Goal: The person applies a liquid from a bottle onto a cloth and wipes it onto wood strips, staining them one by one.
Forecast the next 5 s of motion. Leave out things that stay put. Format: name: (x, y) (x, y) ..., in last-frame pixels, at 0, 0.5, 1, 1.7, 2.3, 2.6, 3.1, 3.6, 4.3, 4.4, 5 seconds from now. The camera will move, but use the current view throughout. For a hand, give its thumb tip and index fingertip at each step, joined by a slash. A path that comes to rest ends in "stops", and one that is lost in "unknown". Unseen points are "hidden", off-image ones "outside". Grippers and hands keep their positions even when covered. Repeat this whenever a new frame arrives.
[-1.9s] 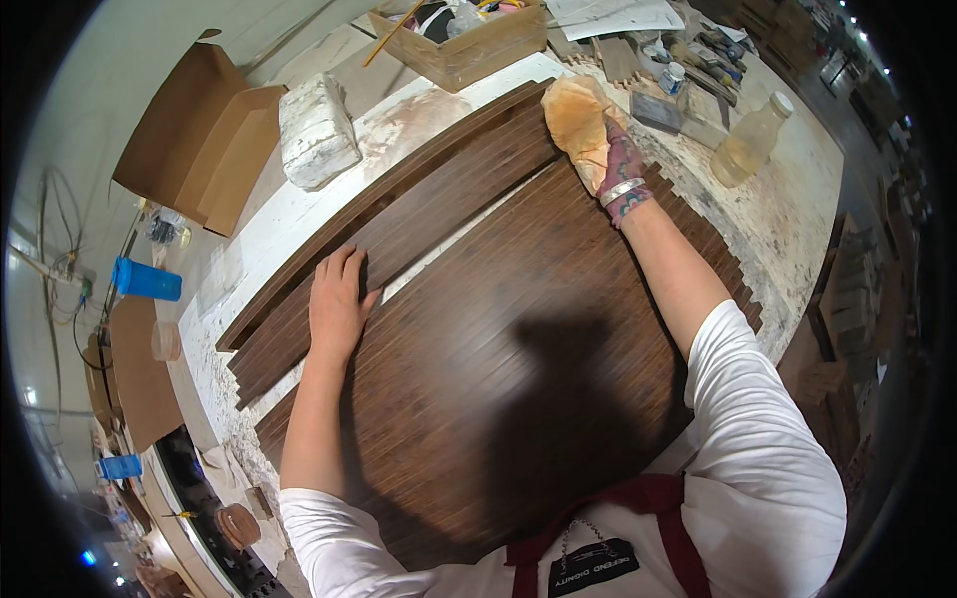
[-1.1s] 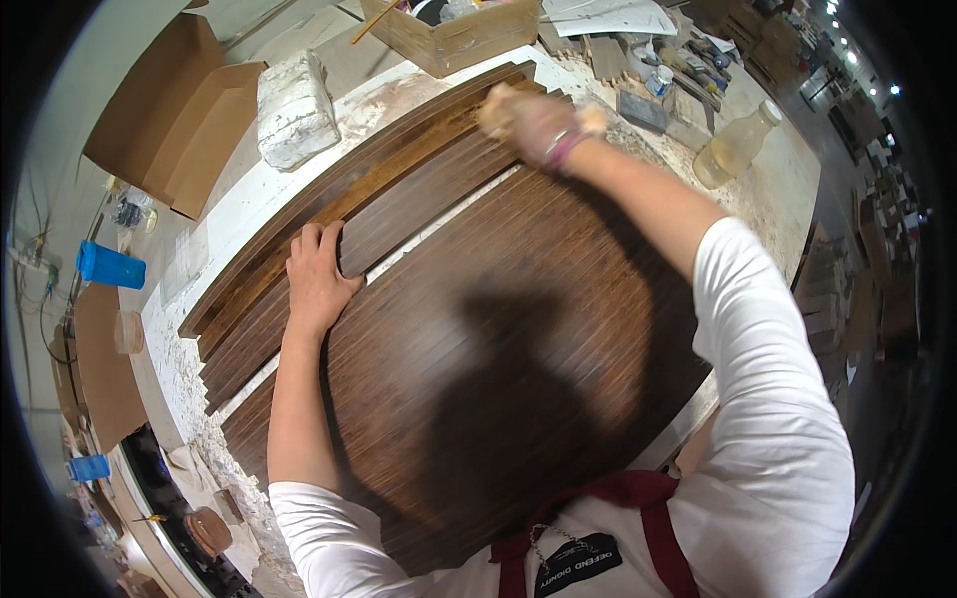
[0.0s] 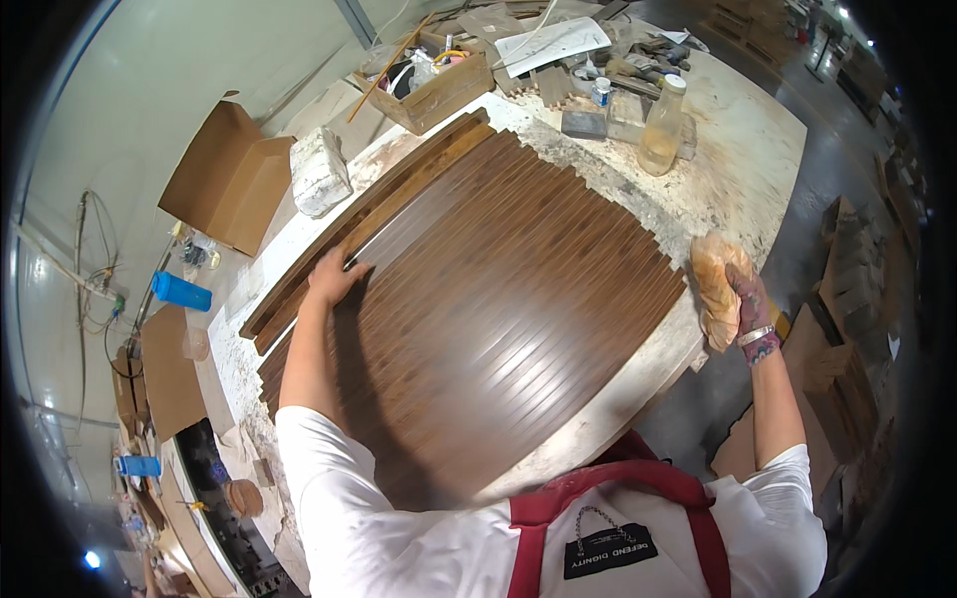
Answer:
stained orange-white cloth: (718, 287) (686, 215) (717, 189) (717, 204) (714, 216) (710, 215) (735, 210) (695, 219) (295, 333) (324, 291) (333, 270)
clear plastic bottle with white cap: (661, 129) (661, 129) (657, 125) (662, 170) (662, 154) (657, 176) (657, 126) stops
bunch of dark brown wood strips: (374, 244) (376, 246) (376, 246) (376, 246) (376, 246) (376, 246) (376, 246) (376, 246) (407, 249) (391, 281) (385, 273)
left hand: (367, 262)/(349, 243) (681, 190)/(671, 191) (673, 136)/(637, 99) (663, 167)/(686, 152) (657, 157)/(683, 151) (654, 180)/(678, 167) (671, 146)/(645, 115) (400, 261)/(385, 244) (281, 354)/(284, 353) stops
right hand: (731, 267)/(718, 256) (717, 207)/(695, 199) (748, 184)/(723, 176) (751, 195)/(725, 190) (741, 199)/(710, 192) (739, 196)/(708, 188) (766, 213)/(744, 201) (730, 217)/(706, 206) (304, 337)/(304, 334) (324, 293)/(330, 299) (315, 298)/(320, 291)

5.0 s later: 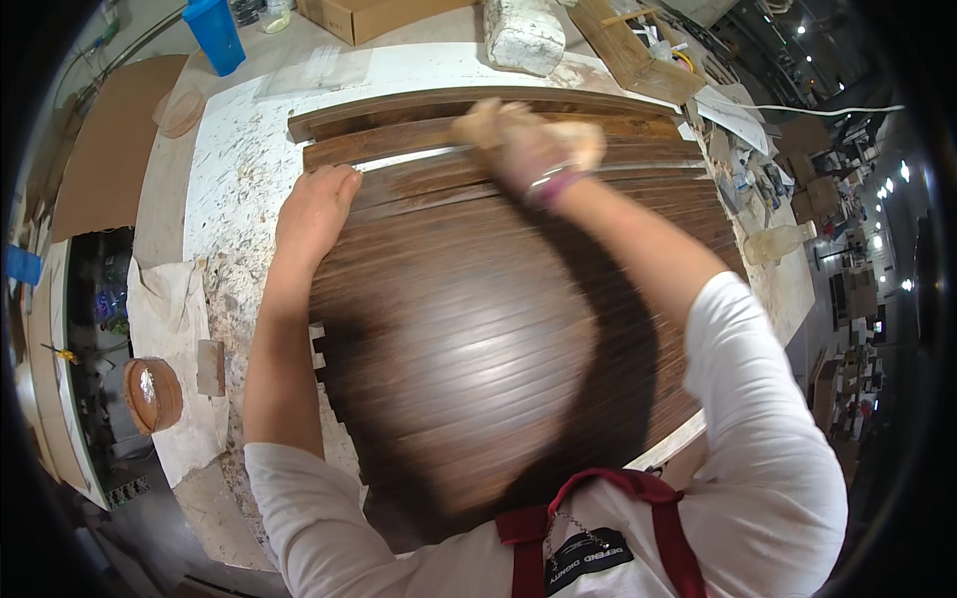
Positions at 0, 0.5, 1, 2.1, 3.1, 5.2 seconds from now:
stained orange-white cloth: (516, 135) (425, 155) (498, 133) (621, 156) (629, 154) (540, 130)
bunch of dark brown wood strips: (476, 172) (516, 162) (493, 167) (487, 168) (504, 160) (495, 166)
left hand: (356, 178)/(352, 177) (345, 181)/(340, 185) (435, 158)/(418, 162) (450, 190)/(420, 152) (451, 175)/(430, 141) (457, 142)/(438, 147)
right hand: (463, 146)/(464, 142) (445, 149)/(444, 139) (533, 127)/(538, 115) (617, 156)/(620, 141) (631, 156)/(627, 144) (534, 131)/(541, 129)

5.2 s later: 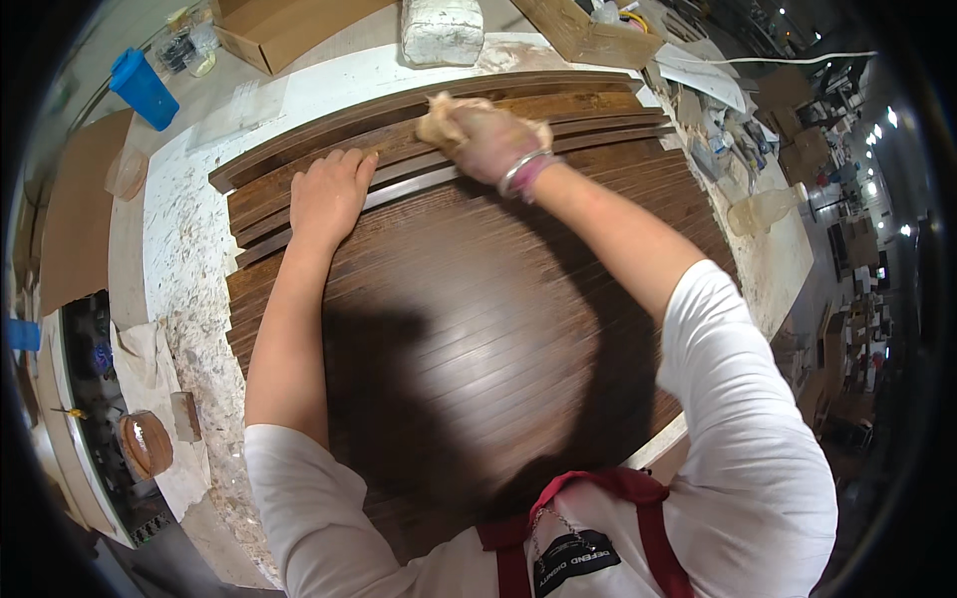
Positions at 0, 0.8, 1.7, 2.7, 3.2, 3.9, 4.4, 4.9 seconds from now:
stained orange-white cloth: (467, 127) (515, 114) (576, 123) (597, 124) (624, 107) (642, 107) (603, 122) (624, 116)
bunch of dark brown wood strips: (434, 170) (440, 168) (456, 159) (451, 164) (495, 139) (509, 145) stops
left hand: (373, 160)/(358, 167) (377, 155)/(366, 161) (376, 155)/(364, 164) (381, 150)/(368, 162) (373, 158)/(358, 169) (460, 169)/(439, 143) stops
right hand: (457, 130)/(470, 126) (496, 114)/(498, 124) (552, 136)/(546, 129) (562, 117)/(560, 121) (603, 103)/(595, 106) (612, 106)/(602, 107) (604, 121)/(598, 116) (629, 124)/(618, 124)

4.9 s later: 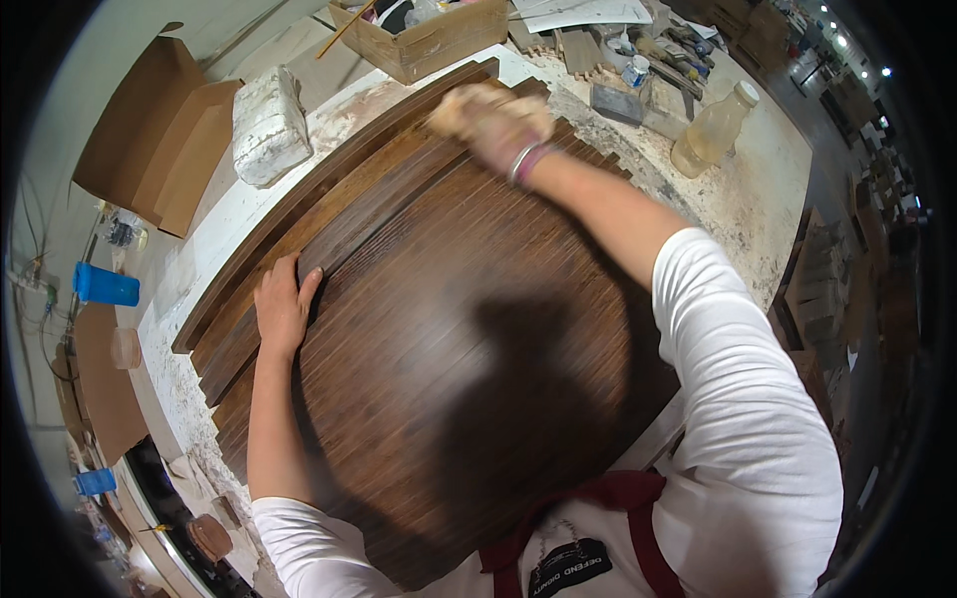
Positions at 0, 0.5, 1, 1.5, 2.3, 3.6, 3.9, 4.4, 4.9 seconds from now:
stained orange-white cloth: (478, 114) (545, 78) (509, 99) (433, 138) (522, 66) (438, 109) stops
bunch of dark brown wood strips: (366, 217) (369, 210) (365, 209) (357, 220) (360, 227) (335, 248) (340, 250) (346, 247) (366, 222)
left hand: (317, 271)/(296, 255) (316, 274)/(295, 259) (315, 275)/(294, 258) (314, 275)/(292, 258) (324, 278)/(293, 257) (275, 358)/(262, 330) (280, 348)/(261, 319) (279, 337)/(260, 310) (295, 303)/(267, 253)
right hand: (486, 121)/(479, 125) (517, 91)/(507, 91) (508, 98)/(495, 90) (419, 139)/(415, 144) (526, 78)/(525, 58) (452, 150)/(451, 111) (451, 149)/(452, 111) (450, 149)/(454, 112) (454, 128)/(464, 116)

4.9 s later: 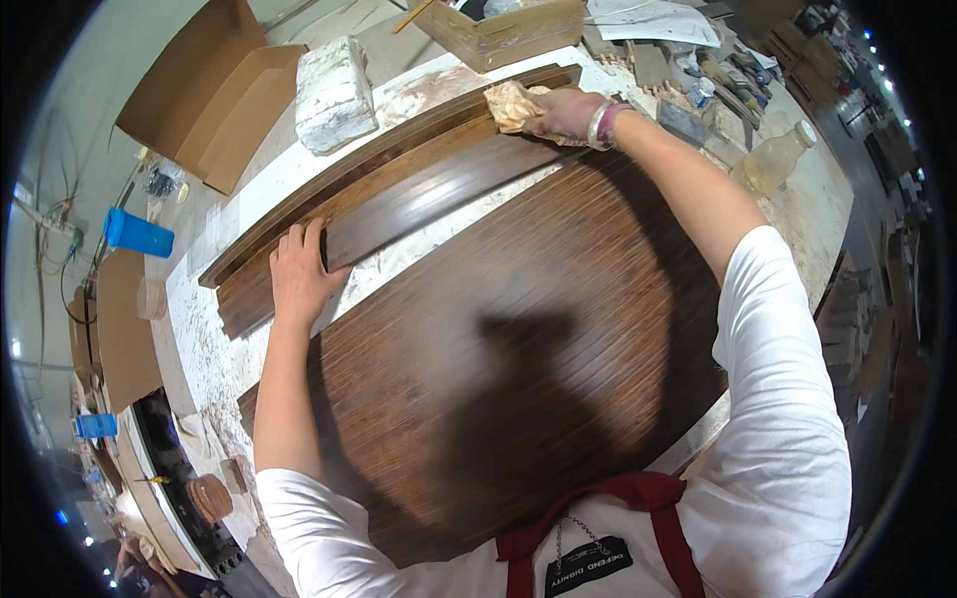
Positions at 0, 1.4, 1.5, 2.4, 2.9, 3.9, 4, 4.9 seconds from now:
stained orange-white cloth: (516, 106) (602, 66) (598, 62) (555, 94) (561, 95) (561, 103) (570, 97) (330, 215)
bunch of dark brown wood strips: (419, 202) (408, 223) (408, 219) (398, 244) stops
bunch of golden-brown wood strips: (396, 173) (396, 173) (396, 173) (374, 185) (385, 196) (387, 189) (383, 197) (378, 209)
bunch of dark brown wood strips: (384, 149) (384, 149) (384, 149) (384, 149) (384, 149) (383, 175) (381, 183) (383, 187)
left hand: (343, 273)/(321, 219) (341, 269)/(336, 259) (342, 266)/(339, 259) (358, 230)/(338, 199) (365, 220)/(351, 208) (336, 244)/(308, 214) (315, 270)/(283, 222) (268, 310)/(246, 281)
right hand: (529, 122)/(537, 112) (603, 70)/(600, 56) (593, 74)/(591, 56) (566, 114)/(567, 89) (563, 119)/(568, 98) (566, 102)/(574, 96) (577, 95)/(577, 87) (289, 234)/(307, 230)

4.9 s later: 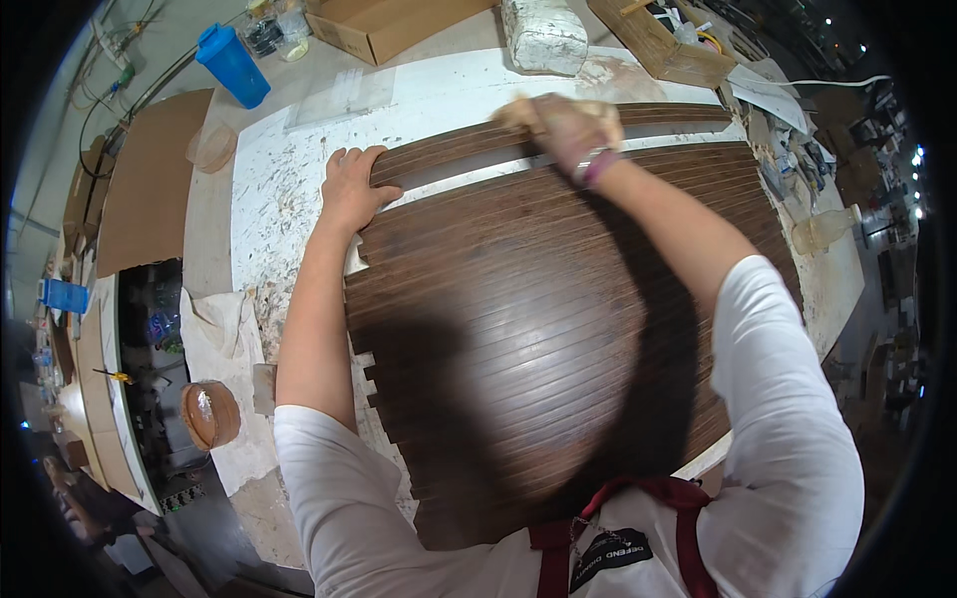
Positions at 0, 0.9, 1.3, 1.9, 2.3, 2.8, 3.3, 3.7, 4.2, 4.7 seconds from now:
stained orange-white cloth: (550, 120) (396, 153) (612, 96) (604, 105) (675, 116) (634, 120) (722, 115) (638, 113) (679, 117) (697, 121)
bunch of golden-brown wood strips: (508, 151) (524, 139) (527, 145) (545, 143) (569, 139) (559, 144) (575, 136) (584, 140) (582, 131) (600, 128)
bunch of dark brown wood strips: (504, 136) (523, 124) (510, 134) (511, 136) (538, 131) (527, 135) (530, 128) (528, 132) (524, 121) (544, 119)
left hand: (394, 193)/(379, 151) (373, 202)/(359, 176) (403, 182)/(380, 125) (511, 167)/(486, 135) (517, 163)/(493, 129) (521, 163)/(492, 131) (526, 148)/(497, 120) (588, 143)/(554, 119) (570, 129)/(537, 107) (577, 138)/(548, 108)
right hand: (501, 115)/(503, 124) (340, 167)/(365, 172) (593, 89)/(595, 87) (598, 88)/(595, 107) (621, 90)/(614, 117) (596, 121)/(587, 115) (699, 96)/(703, 90) (625, 114)/(622, 109) (654, 105)/(651, 106) (667, 106)/(663, 104)

